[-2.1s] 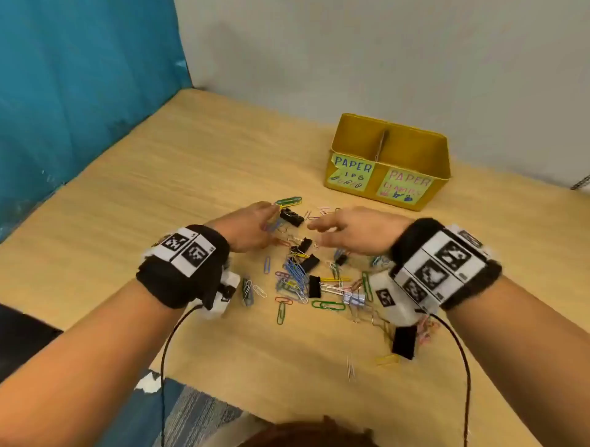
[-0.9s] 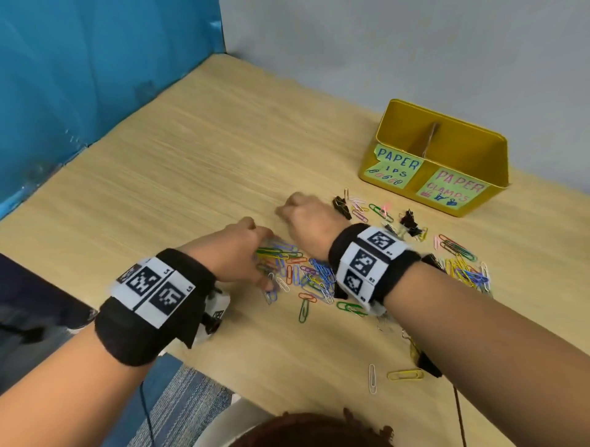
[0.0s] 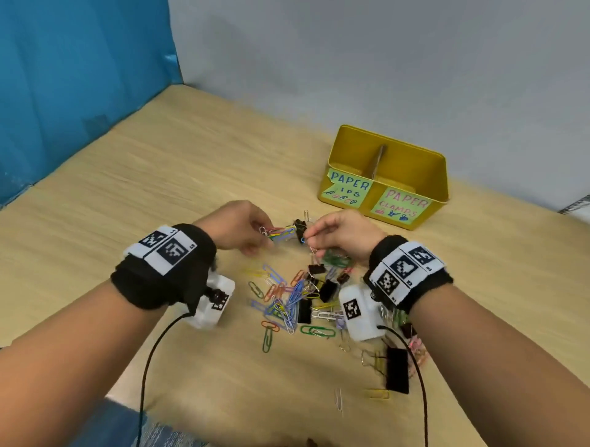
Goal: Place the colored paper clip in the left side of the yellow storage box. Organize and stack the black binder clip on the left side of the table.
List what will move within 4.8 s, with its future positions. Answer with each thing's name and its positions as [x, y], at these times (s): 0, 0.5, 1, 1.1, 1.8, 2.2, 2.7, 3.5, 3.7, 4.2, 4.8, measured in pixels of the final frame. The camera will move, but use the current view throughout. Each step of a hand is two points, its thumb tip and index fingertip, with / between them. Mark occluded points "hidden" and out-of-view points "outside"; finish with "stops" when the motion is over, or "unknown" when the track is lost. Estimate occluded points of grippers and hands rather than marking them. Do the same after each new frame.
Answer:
black binder clip: [301, 229] [301, 229] [301, 229] [301, 229] [301, 229] [301, 229] [301, 229] [301, 229] [301, 229] [270, 226] [253, 224]
bunch of colored paper clips: hidden hidden hidden [273, 302] [282, 284] [306, 247] [364, 141] hidden hidden hidden hidden
left hand: [268, 247]/[272, 237] [352, 161]/[329, 148] [226, 316]/[249, 281] [235, 296]/[254, 274] [270, 287]/[272, 279] [279, 255]/[283, 251] [346, 139]/[350, 135] [357, 139]/[351, 128] [314, 179]/[320, 175] [263, 227]/[288, 211] [264, 227]/[280, 215]
right hand: [312, 245]/[308, 239] [366, 143]/[359, 134] [279, 277]/[270, 258] [268, 302]/[261, 268] [287, 285]/[283, 276] [316, 247]/[313, 244] [373, 137]/[375, 116] [363, 143]/[363, 134] [368, 151]/[362, 144] [314, 226]/[302, 228] [294, 234]/[287, 234]

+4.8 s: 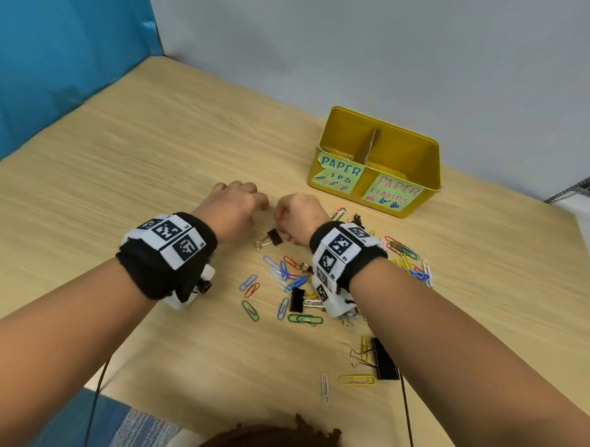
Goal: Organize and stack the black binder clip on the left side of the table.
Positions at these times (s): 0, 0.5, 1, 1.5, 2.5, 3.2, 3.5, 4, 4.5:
medium black binder clip: [297, 300] [297, 300] [297, 300] [297, 300] [296, 300] [255, 215] [253, 213] [250, 209] [250, 209]
black binder clip: [239, 210] [224, 207] [223, 211] stops
left hand: [251, 213]/[268, 201] [227, 219]/[239, 199] [285, 224]/[282, 201] [299, 267]/[304, 248] [297, 306]/[303, 289] [257, 221]/[263, 192] [289, 236]/[312, 210] [291, 250]/[314, 251] [298, 261]/[334, 253]
right hand: [282, 221]/[275, 220] [306, 215]/[292, 216] [324, 224]/[306, 222] [321, 275]/[323, 264] [326, 227]/[315, 222] [315, 227]/[297, 227] [321, 244]/[303, 246] [347, 242]/[333, 247] [350, 249]/[333, 256]

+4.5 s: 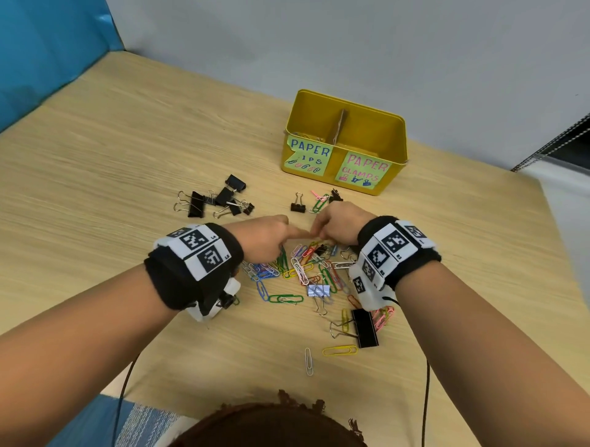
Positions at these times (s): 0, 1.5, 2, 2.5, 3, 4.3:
light blue binder clip: [318, 290] [318, 290] [313, 259] [287, 198] stops
left hand: [275, 243]/[311, 234] [282, 286]/[305, 269] [282, 291]/[297, 286] [274, 286]/[263, 248] [308, 273]/[305, 225] [330, 221]/[364, 201]
right hand: [326, 228]/[310, 236] [315, 231]/[308, 234] [321, 246]/[319, 250] [312, 266]/[302, 268] [330, 232]/[315, 214] [375, 220]/[363, 219]

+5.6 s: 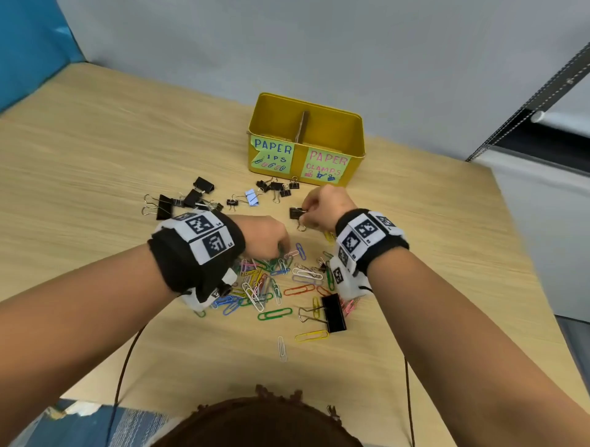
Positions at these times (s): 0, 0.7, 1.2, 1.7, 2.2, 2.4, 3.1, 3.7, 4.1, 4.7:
large black binder clip: [334, 312] [334, 312] [334, 312] [334, 312] [334, 312] [334, 312] [345, 317] hidden hidden hidden
black binder clip: [335, 266] [335, 266] [335, 266] [335, 266] [377, 237] [397, 250] stops
left hand: [275, 245]/[289, 249] [278, 230]/[296, 212] [253, 221]/[271, 191] [302, 248]/[311, 219] [336, 256]/[337, 252] [379, 267]/[385, 264] [306, 264]/[328, 251] [378, 279]/[379, 242] [289, 278]/[307, 256] [255, 298]/[248, 266]
right hand: [301, 218]/[304, 209] [324, 206]/[298, 199] [309, 224]/[280, 220] [326, 226]/[310, 228] [386, 223]/[386, 233] [412, 241]/[408, 243] [336, 308]/[337, 294] [404, 274]/[395, 266] [322, 287]/[323, 278] [307, 283]/[312, 263]

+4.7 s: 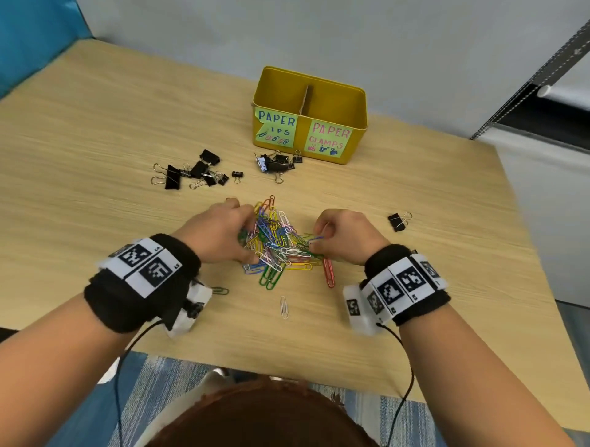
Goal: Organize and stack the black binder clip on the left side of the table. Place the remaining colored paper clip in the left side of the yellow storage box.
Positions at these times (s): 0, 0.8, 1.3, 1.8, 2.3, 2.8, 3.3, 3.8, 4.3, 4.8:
bunch of colored paper clips: [277, 240] [288, 212] [303, 54] [288, 90] hidden hidden hidden hidden hidden hidden
bunch of colored paper clips: hidden hidden hidden hidden hidden hidden [273, 250] [277, 247] [284, 235] [293, 104]
left hand: [259, 261]/[253, 232] [264, 209]/[270, 200] [289, 63]/[289, 47] [270, 84]/[283, 79] [246, 226]/[257, 210] [246, 235]/[272, 213] [211, 292]/[229, 248] [264, 267]/[259, 229] [253, 233]/[257, 227] [270, 103]/[271, 92]
right hand: [309, 248]/[313, 231] [305, 212]/[301, 205] [307, 52]/[304, 40] [305, 85]/[293, 73] [308, 214]/[299, 217] [301, 213]/[297, 211] [314, 273]/[316, 251] [270, 270]/[288, 230] [304, 235]/[301, 229] [307, 93]/[306, 82]

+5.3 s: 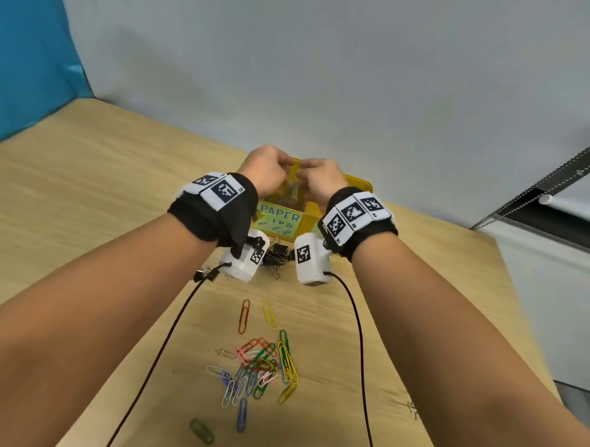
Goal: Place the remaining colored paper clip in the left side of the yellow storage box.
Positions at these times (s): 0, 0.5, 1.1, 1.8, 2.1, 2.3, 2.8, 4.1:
bunch of colored paper clips: [293, 189] [282, 199] hidden hidden hidden hidden hidden hidden
bunch of colored paper clips: [258, 367] [258, 367] [258, 367] [250, 373] [256, 379] [250, 383] [249, 399] [278, 279]
left hand: [279, 174]/[293, 162] [247, 205]/[255, 203] [237, 282]/[227, 262] [222, 314]/[237, 297] [191, 378]/[229, 331] [225, 389]/[254, 357] [221, 435]/[238, 374] [247, 283]/[249, 279]
right hand: [297, 175]/[293, 167] [286, 284]/[279, 287] [291, 307]/[275, 302] [272, 353]/[231, 336] [295, 373]/[287, 350] [269, 396]/[263, 366] [269, 431]/[270, 375] [303, 288]/[306, 283]

